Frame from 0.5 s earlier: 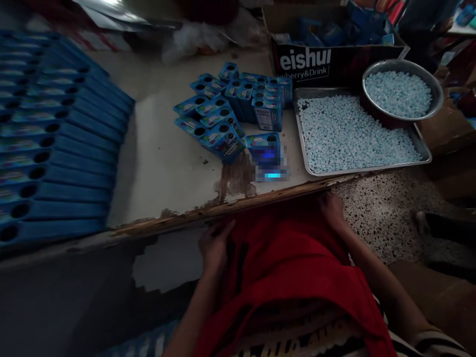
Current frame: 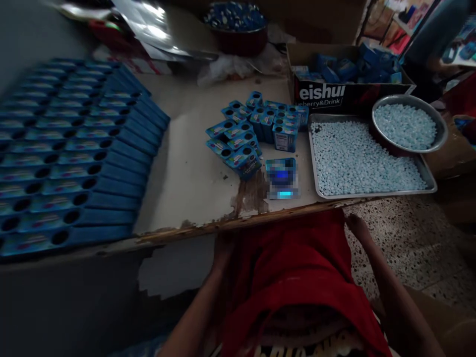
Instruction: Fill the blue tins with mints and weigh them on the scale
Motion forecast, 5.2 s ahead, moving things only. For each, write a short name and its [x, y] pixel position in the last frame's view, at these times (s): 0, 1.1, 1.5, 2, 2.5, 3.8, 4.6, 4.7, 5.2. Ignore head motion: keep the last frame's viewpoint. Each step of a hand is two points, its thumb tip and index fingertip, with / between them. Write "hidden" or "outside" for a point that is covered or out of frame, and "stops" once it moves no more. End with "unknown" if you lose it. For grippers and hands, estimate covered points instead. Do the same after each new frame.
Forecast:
blue mint tin: [281, 171] [282, 167] [332, 145] [338, 148] [311, 148] [274, 159] [277, 164] [281, 165] [318, 144]
handful of mints: hidden [358, 157] [367, 130] [365, 139] [370, 155] [303, 137] [330, 139] hidden hidden
left hand: [241, 230]/[242, 229] [286, 171]/[278, 161] [333, 154]/[331, 140] [339, 159]/[337, 144] [315, 157]/[308, 146] [217, 170]/[203, 161] [279, 176]/[264, 155] [283, 174]/[274, 160] [312, 152]/[324, 149]
right hand: [339, 216]/[348, 225] [359, 143]/[359, 147] [377, 105]/[369, 118] [377, 117]/[374, 127] [371, 141]/[368, 150] [292, 140]/[295, 143] [321, 127]/[322, 136] [326, 141]/[327, 144] [338, 141]/[329, 142]

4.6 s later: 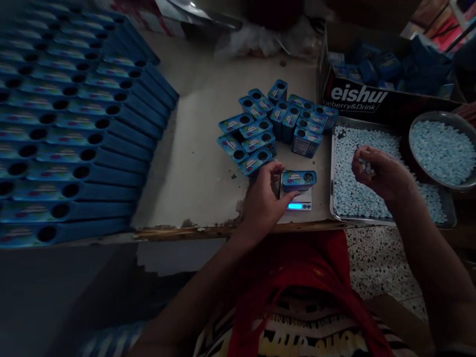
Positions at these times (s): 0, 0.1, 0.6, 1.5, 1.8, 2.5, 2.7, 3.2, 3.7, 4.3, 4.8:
blue mint tin: [298, 180] [300, 180] [341, 164] [324, 161] [322, 160] [334, 173] [325, 167] [52, 31] [158, 42] [142, 58] [142, 58]
blue mint tin: [257, 163] [257, 163] [257, 163] [257, 163] [257, 163] [257, 163] [257, 163] [257, 163] [257, 163] [257, 163] [294, 172]
left hand: [295, 190]/[283, 165] [300, 188]/[293, 171] [336, 169]/[350, 167] [324, 175]/[341, 173] [322, 175]/[342, 174] [335, 177]/[340, 168] [328, 167]/[320, 151] outside [165, 9]/outside [214, 158]/[224, 143] [185, 191]/[186, 178]
right hand: [359, 151]/[356, 160] [359, 164]/[358, 165] [368, 162]/[357, 159] [341, 172]/[343, 168] [338, 170]/[341, 167] [352, 177]/[350, 173] [365, 178]/[363, 170] [295, 222]/[288, 223] [305, 224]/[295, 225] [314, 171]/[310, 164] [298, 177]/[303, 180]

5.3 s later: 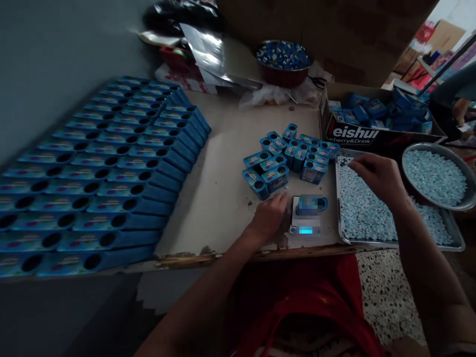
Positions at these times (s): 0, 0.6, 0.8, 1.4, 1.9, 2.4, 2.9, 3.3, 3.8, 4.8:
blue mint tin: [312, 205] [312, 205] [320, 203] [345, 194] [362, 194] [357, 192] [306, 204] stops
handful of mints: hidden hidden hidden [387, 189] [401, 190] hidden hidden hidden [346, 187] hidden
left hand: [276, 204]/[285, 197] [293, 186]/[291, 186] [349, 182]/[355, 174] [344, 202]/[341, 188] [362, 201]/[362, 189] [361, 201]/[355, 187] [312, 211]/[304, 196] [265, 216]/[259, 205] [249, 214]/[238, 205] [280, 218]/[270, 204]
right hand: [346, 168]/[348, 172] [360, 205]/[360, 192] [358, 207]/[356, 200] [392, 174]/[380, 181] [430, 167]/[403, 182] [436, 180]/[410, 197] [377, 187]/[383, 192] [356, 196]/[358, 194] [338, 184]/[338, 183] [315, 204]/[313, 202]

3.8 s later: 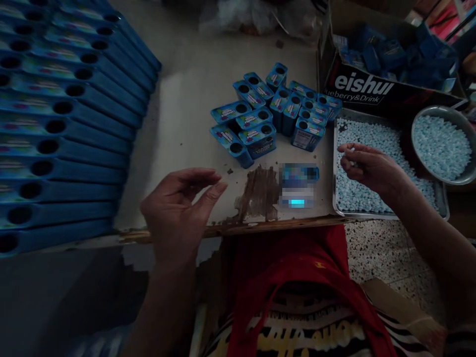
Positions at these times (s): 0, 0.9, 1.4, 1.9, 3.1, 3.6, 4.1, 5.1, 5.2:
blue mint tin: [300, 176] [300, 176] [300, 176] [300, 176] outside [120, 18] [102, 9] stops
blue mint tin: [259, 140] [259, 140] [259, 140] [259, 140] [294, 162] [301, 183] stops
left hand: [227, 184]/[211, 171] [267, 189]/[255, 172] [258, 190]/[247, 172] [262, 184]/[252, 171] outside [148, 14]/outside unknown
right hand: [340, 152]/[340, 151] [311, 175]/[308, 173] [343, 153]/[351, 151] [347, 164]/[343, 163] [308, 166]/[303, 171] [315, 192]/[309, 190] [359, 185]/[362, 178] [322, 173]/[312, 180] [322, 174]/[313, 183]

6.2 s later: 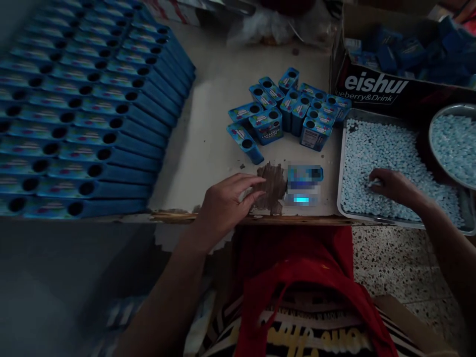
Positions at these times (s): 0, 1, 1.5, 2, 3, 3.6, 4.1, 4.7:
left hand: [264, 190]/[267, 182] [262, 189]/[265, 172] [265, 185]/[267, 173] [299, 175]/[300, 172] [234, 165]/[229, 165] [232, 180]/[227, 173] [252, 183]/[249, 174] [261, 181]/[258, 174]
right hand: [371, 185]/[370, 181] [322, 173]/[315, 179] [327, 169]/[314, 176] [381, 174]/[386, 165] [343, 179]/[347, 179] [328, 167]/[318, 173] [322, 169]/[313, 175] [353, 187]/[349, 176]

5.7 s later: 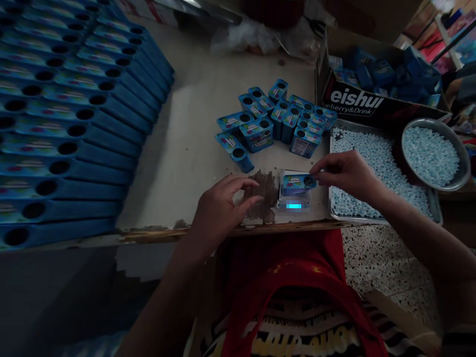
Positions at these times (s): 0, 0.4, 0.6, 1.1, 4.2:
left hand: [259, 194]/[257, 188] [252, 194]/[251, 187] [253, 194]/[251, 186] [258, 195]/[258, 186] [191, 152]/[201, 135]
right hand: [313, 176]/[309, 175] [310, 179]/[301, 180] [310, 177]/[306, 178] [318, 184]/[313, 182] [343, 170]/[344, 159]

